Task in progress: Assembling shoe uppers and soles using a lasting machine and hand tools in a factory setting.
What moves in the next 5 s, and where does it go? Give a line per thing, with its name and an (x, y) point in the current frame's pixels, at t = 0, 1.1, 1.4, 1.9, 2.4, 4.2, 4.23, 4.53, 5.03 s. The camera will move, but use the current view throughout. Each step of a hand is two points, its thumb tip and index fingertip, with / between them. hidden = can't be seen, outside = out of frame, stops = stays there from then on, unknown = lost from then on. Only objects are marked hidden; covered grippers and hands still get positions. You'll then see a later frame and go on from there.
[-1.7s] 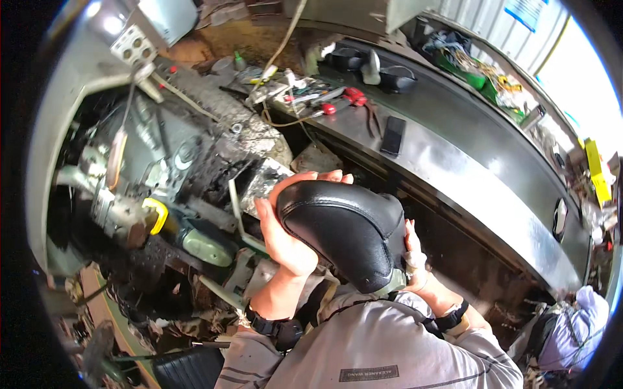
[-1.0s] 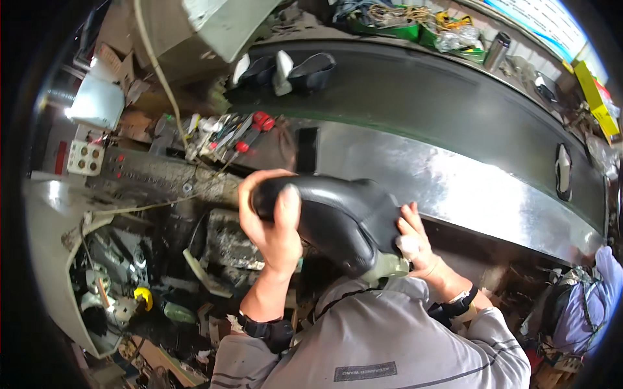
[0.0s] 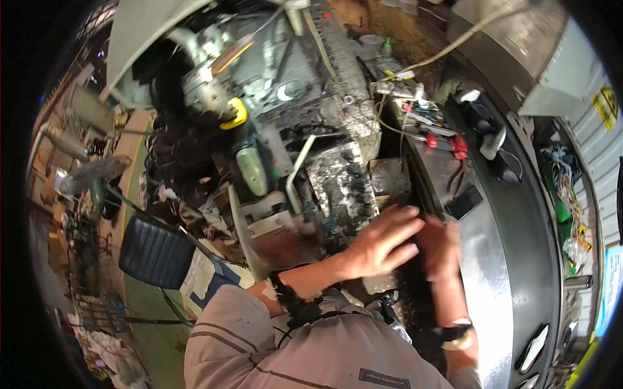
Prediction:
black shoe on green last: (249, 160) (317, 205) (429, 246) (490, 272) (528, 317) (534, 346) stops
black leather shoe upper: (506, 167) (506, 167) (506, 167) (506, 167) (506, 167) (494, 323) (493, 322) (488, 309) (450, 283)
green shoe last with insole: (493, 143) (493, 143) (493, 143) (493, 143) (493, 143) (503, 293) (500, 296) (500, 296) (471, 306)
left hand: (409, 248)/(416, 228) (322, 190)/(324, 153) (442, 224)/(447, 194) (493, 226)/(489, 228) (499, 219)/(508, 195) (496, 306)/(500, 300) (513, 299)/(512, 291) (510, 303)/(517, 284) (508, 263)/(500, 271)
right hand: (459, 235)/(445, 224) (332, 274)/(362, 227) (393, 325)/(443, 293) (483, 304)/(505, 293) (534, 337)/(530, 335) (485, 364)/(487, 360) (486, 364)/(487, 361) (490, 355)/(495, 347) (452, 318)/(468, 313)

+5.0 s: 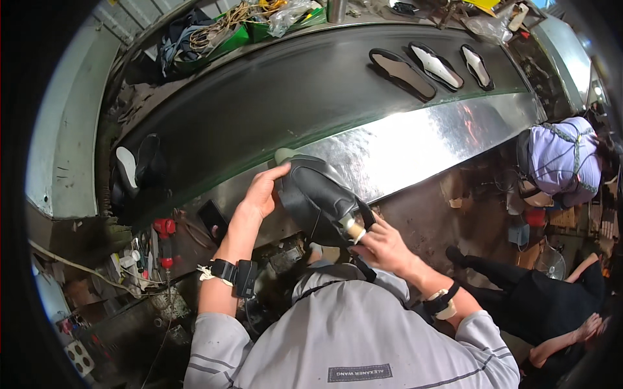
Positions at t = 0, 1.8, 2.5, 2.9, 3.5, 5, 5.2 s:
black leather shoe upper: (319, 199) (275, 270) outside outside outside outside outside
green shoe last with insole: (343, 222) (325, 313) outside outside outside outside outside
left hand: (284, 159)/(296, 167) (219, 268)/(217, 274) outside outside outside outside (320, 377)/(327, 371)
right hand: (358, 247)/(352, 230) (282, 266)/(272, 246) outside outside outside (230, 311)/(226, 289) (261, 285)/(260, 263)

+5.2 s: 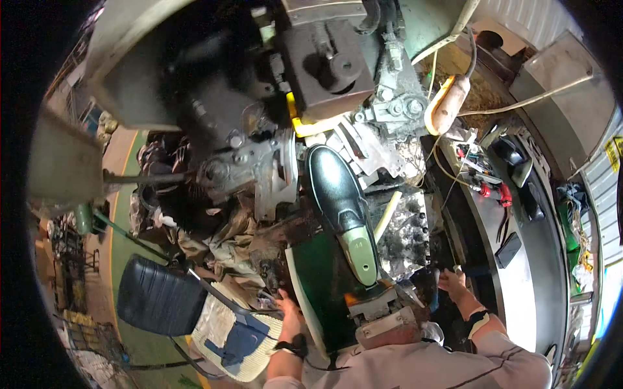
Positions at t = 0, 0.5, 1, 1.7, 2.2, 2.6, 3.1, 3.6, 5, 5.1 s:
black leather shoe upper: (531, 202) (531, 202) (531, 202) (546, 210) (562, 311) (563, 328) (566, 332) (540, 317) (556, 321) (559, 318)
green shoe last with insole: (522, 173) (522, 173) (522, 173) (522, 173) (526, 178) (533, 211) (538, 300) (517, 331) (563, 302) (563, 302)
left hand: (276, 291)/(275, 297) (272, 255)/(256, 241) (508, 315)/(514, 303) (529, 229)/(536, 215) (517, 189)/(516, 170) (518, 213)/(526, 201) (513, 316)/(518, 322) (534, 292)/(529, 297) (557, 320)/(554, 324) (565, 317)/(560, 323)
right hand: (446, 269)/(454, 268) (475, 273)/(474, 270) (501, 301)/(492, 292) (518, 342)/(511, 343) (526, 335)/(521, 335) (522, 350)/(520, 346) (517, 360)/(517, 350) (501, 344)/(512, 338) (543, 334)/(546, 331) (547, 332)/(550, 329)

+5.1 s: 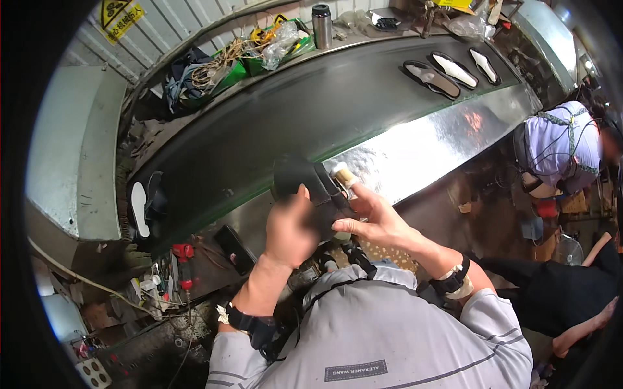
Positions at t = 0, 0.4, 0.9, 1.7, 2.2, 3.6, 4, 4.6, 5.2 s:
black leather shoe upper: (310, 194) (296, 235) (288, 186) (299, 212) (316, 218) outside outside outside outside
green shoe last with insole: (278, 191) (278, 191) (278, 191) (332, 227) (349, 236) outside outside outside outside
left hand: (305, 189)/(321, 181) (255, 199)/(271, 218) (282, 157)/(293, 180) (274, 180)/(278, 184) (281, 194)/(283, 198) outside outside outside outside
right hand: (335, 227)/(336, 182) (339, 269)/(343, 221) (313, 196)/(320, 149) (349, 253)/(331, 241) (351, 252)/(349, 222) (260, 370)/(252, 366) outside outside outside

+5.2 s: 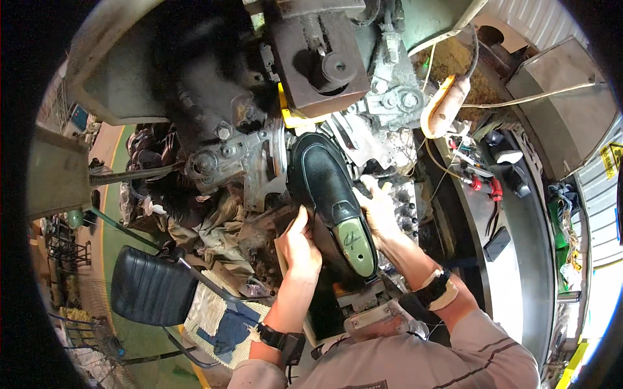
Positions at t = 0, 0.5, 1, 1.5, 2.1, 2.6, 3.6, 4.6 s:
black leather shoe upper: hidden hidden hidden hidden (299, 317) (386, 296) (521, 306) (529, 355)
green shoe last with insole: hidden hidden hidden hidden hidden (410, 342) (519, 309) (529, 355)
green shoe last with insole: (354, 246) (352, 245) (356, 246) (361, 230) stops
black leather shoe upper: (515, 180) (515, 180) (515, 180) (515, 180) (515, 180) (515, 180) (515, 180) (510, 280)
green shoe last with insole: (508, 157) (508, 157) (508, 157) (508, 157) (508, 157) (508, 157) (508, 157) (519, 171)
left hand: (300, 208)/(309, 204) (297, 204)/(307, 202) (296, 203)/(310, 197) (337, 277)/(328, 261) (282, 316)/(270, 300) (411, 290)/(395, 251) (490, 267)/(492, 253) (512, 186)/(512, 176)
right hand: (351, 190)/(359, 176) (346, 189)/(365, 170) (350, 186)/(360, 173) (399, 225)/(413, 216) (421, 206)/(424, 194) (422, 305)/(394, 283) (531, 322)/(526, 318) (524, 299)/(518, 296)

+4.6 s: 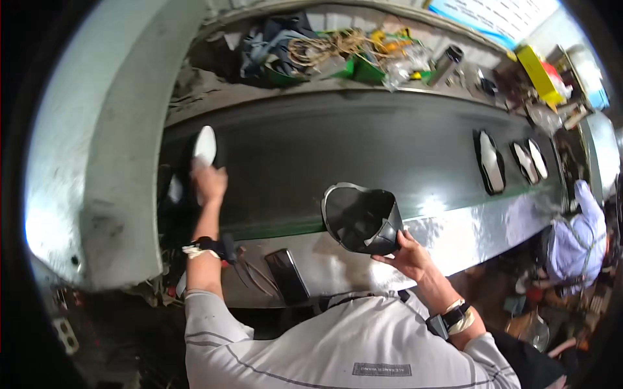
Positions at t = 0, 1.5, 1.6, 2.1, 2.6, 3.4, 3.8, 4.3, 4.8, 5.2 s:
black leather shoe upper: (362, 219) (399, 251) (363, 249) (355, 234) (366, 257) (333, 276) (282, 326) (245, 360) (228, 377) (223, 370)
green shoe last with insole: (203, 156) (399, 283) (405, 289) (389, 277) (401, 294) (391, 346) outside outside outside outside
left hand: (224, 170)/(211, 165) (354, 224)/(378, 235) (357, 223)/(363, 229) (344, 210)/(337, 209) (375, 236)/(350, 230) (308, 302)/(301, 309) outside outside outside outside
right hand: (400, 233)/(392, 222) (436, 289)/(434, 282) (410, 308)/(410, 300) (382, 290)/(401, 264) (397, 306)/(409, 278) (364, 307)/(352, 287) outside outside outside outside

